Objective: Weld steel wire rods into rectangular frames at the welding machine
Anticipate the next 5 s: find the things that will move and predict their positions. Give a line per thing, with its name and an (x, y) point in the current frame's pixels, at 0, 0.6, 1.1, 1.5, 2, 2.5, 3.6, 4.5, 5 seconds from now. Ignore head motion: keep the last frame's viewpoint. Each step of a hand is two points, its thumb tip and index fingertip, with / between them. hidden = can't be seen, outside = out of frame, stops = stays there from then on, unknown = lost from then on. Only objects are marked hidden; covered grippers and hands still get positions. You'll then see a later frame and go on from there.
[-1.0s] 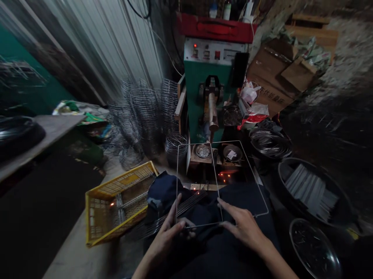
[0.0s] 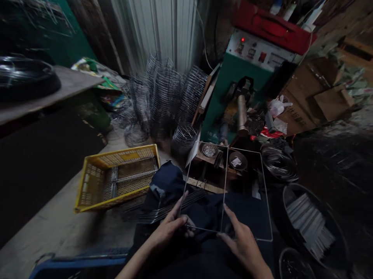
rectangular wire frame with crossbar: (226, 189) (232, 149) (230, 132) (227, 129) (226, 129) (220, 158) (231, 200) (237, 180) (240, 171)
left hand: (188, 217)/(183, 196) (208, 172)/(199, 155) (208, 151)/(198, 138) (207, 147)/(197, 135) (206, 147)/(196, 136) (195, 180)/(187, 164) (207, 157)/(201, 165) unknown
right hand: (223, 234)/(225, 205) (233, 177)/(237, 165) (237, 154)/(238, 150) (235, 148)/(236, 145) (233, 147)/(235, 144) (241, 178)/(243, 170) (270, 215)/(263, 212) (322, 247)/(321, 247) (291, 267)/(289, 267)

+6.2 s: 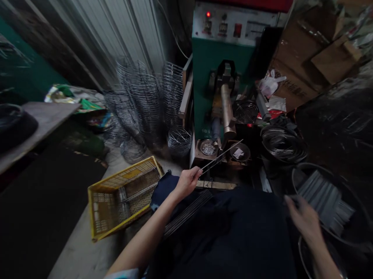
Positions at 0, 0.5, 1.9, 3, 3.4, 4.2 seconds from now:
rectangular wire frame with crossbar: (219, 157) (220, 155) (219, 153) (226, 151) (131, 188) (130, 193)
small metal piece: (287, 199) (222, 158) (222, 152) hidden hidden hidden
left hand: (202, 172)/(200, 178) (204, 173)/(203, 180) (205, 167)/(205, 175) (211, 162)/(209, 168) (126, 189)/(125, 191) (115, 213)/(115, 216)
right hand: (285, 200)/(286, 202) (222, 159)/(222, 163) (223, 153)/(224, 158) (232, 165)/(231, 172) (217, 204)/(219, 208) (214, 207)/(216, 209)

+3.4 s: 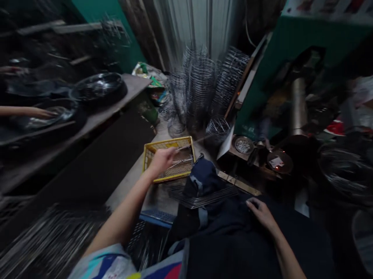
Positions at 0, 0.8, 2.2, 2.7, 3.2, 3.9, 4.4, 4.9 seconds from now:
rectangular wire frame with crossbar: (181, 155) (174, 159) hidden hidden hidden hidden hidden hidden
rectangular wire frame: hidden hidden (312, 201) (269, 211) (256, 206) (260, 198) (257, 196) (262, 199)
straight steel rod: hidden hidden hidden hidden hidden (303, 215) (293, 211) (286, 205)
left hand: (178, 154)/(177, 156) (163, 169)/(162, 171) (301, 208)/(293, 206) (233, 209)/(226, 199) (221, 225)/(213, 198) (222, 225)/(211, 196) (222, 224)/(212, 195) (224, 225)/(213, 196)

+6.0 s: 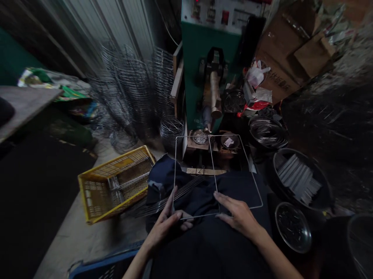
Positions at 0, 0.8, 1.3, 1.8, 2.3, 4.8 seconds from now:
rectangular wire frame: (214, 174) (216, 171) (213, 135) (207, 113) (205, 113) (219, 149)
straight steel rod: (214, 174) (216, 171) (213, 135) (206, 113) (204, 113) hidden
left hand: (181, 211)/(174, 191) (182, 210)/(175, 189) (186, 164)/(180, 148) (184, 135)/(177, 124) (184, 134)/(176, 124) (205, 153)/(202, 158)
right hand: (220, 216)/(214, 194) (223, 213)/(215, 192) (216, 164)/(217, 148) (215, 134)/(218, 124) (215, 132)/(217, 123) unknown

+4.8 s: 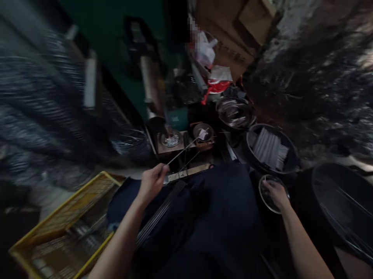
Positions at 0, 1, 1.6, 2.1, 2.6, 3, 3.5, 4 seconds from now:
rectangular wire frame: (184, 157) (165, 151) (159, 150) (157, 148) (155, 151) (154, 151) (157, 147) (164, 139)
small metal piece: hidden (170, 152) (166, 148) (165, 146) (164, 145) (163, 146) (163, 143) hidden
left hand: (166, 170)/(166, 175) (150, 178)/(153, 186) (146, 176)/(149, 184) (145, 173)/(149, 181) (145, 173)/(149, 181) (146, 172)/(148, 180) (146, 171)/(150, 179) (152, 163)/(155, 171)

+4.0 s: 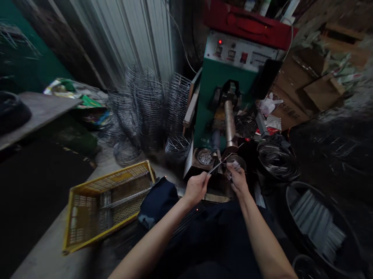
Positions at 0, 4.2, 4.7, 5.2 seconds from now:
rectangular wire frame: hidden (189, 189) (182, 198) (174, 208)
left hand: (209, 176)/(207, 183) (172, 200)/(176, 197) unknown

